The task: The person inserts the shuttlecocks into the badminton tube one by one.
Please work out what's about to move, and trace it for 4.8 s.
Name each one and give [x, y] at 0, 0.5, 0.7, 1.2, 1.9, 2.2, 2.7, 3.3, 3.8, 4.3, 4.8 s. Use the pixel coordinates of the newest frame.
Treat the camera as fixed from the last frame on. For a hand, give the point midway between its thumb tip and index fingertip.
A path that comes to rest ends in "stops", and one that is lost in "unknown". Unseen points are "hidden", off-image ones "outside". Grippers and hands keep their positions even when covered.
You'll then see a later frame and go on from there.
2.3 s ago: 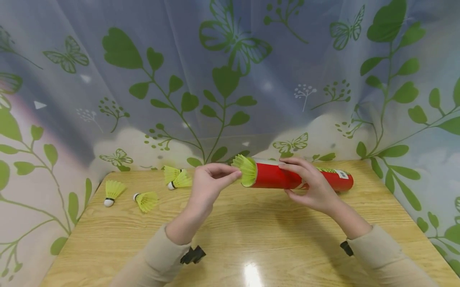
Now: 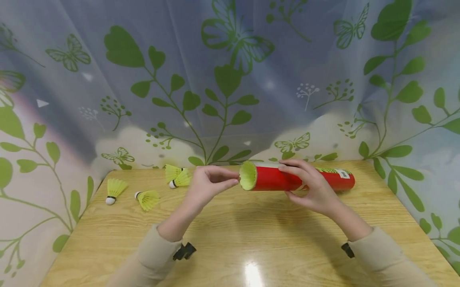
yellow shuttlecock: [147, 200] [147, 200] [147, 200] [147, 200] [147, 200] [147, 200] [149, 199] [140, 198] [142, 193] [166, 190] [184, 178]
left hand: [238, 177] [202, 177] [191, 180] [172, 184] [150, 187] [150, 190] [150, 191] [141, 186] [142, 180] [161, 176] [181, 167]

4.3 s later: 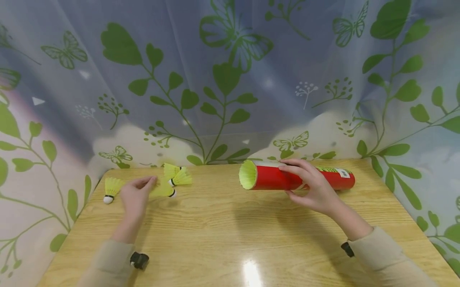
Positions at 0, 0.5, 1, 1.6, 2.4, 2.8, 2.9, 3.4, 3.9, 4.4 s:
yellow shuttlecock: [164, 189] [183, 177] [209, 167] [237, 168] [240, 173] stops
left hand: [160, 174] [179, 166] [202, 156] [228, 154] [235, 164] stops

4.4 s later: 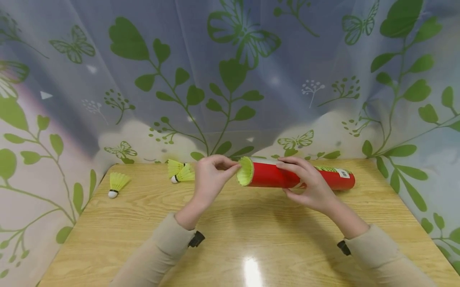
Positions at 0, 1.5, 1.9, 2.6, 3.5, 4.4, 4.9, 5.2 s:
yellow shuttlecock: [184, 175] [184, 175] [184, 175] [184, 175] [186, 175] [181, 184] [181, 181] [181, 178]
left hand: [239, 164] [204, 165] [196, 169] [193, 167] [192, 168] [189, 173] [185, 170] [182, 166]

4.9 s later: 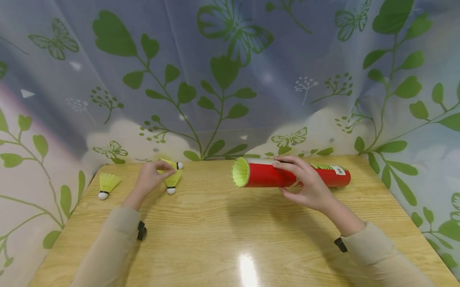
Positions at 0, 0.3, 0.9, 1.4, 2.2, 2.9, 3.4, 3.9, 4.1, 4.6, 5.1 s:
yellow shuttlecock: [172, 182] [173, 178] [182, 173] [197, 162] [221, 158] [236, 166] [237, 168] [238, 167] [238, 166] hidden hidden
left hand: [178, 169] [175, 166] [179, 162] [190, 154] [208, 152] [231, 167] [238, 171] [242, 173] [243, 175] [233, 174] [201, 168]

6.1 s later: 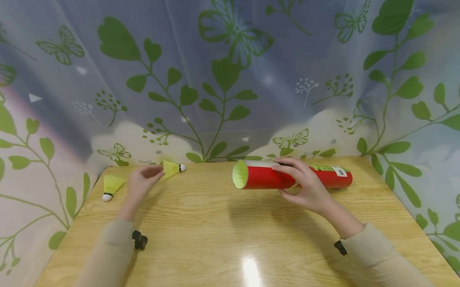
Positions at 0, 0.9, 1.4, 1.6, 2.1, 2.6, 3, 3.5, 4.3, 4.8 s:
yellow shuttlecock: [172, 169] [172, 169] [173, 168] [173, 170] [176, 168] [184, 168] [191, 166] [206, 168] [228, 172] [231, 173]
left hand: [167, 168] [169, 169] [170, 170] [167, 169] [171, 168] [179, 167] [189, 166] [202, 169] [229, 177] [236, 176]

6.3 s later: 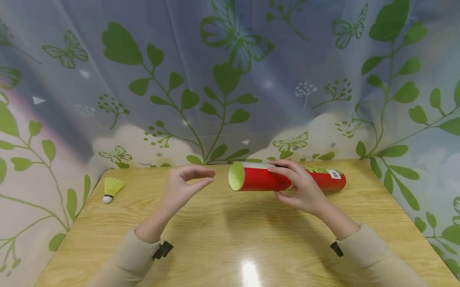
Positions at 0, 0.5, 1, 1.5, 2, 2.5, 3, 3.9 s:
left hand: [214, 174] [181, 171] [150, 173] [131, 175] [123, 174] [121, 174] [121, 180] [117, 178]

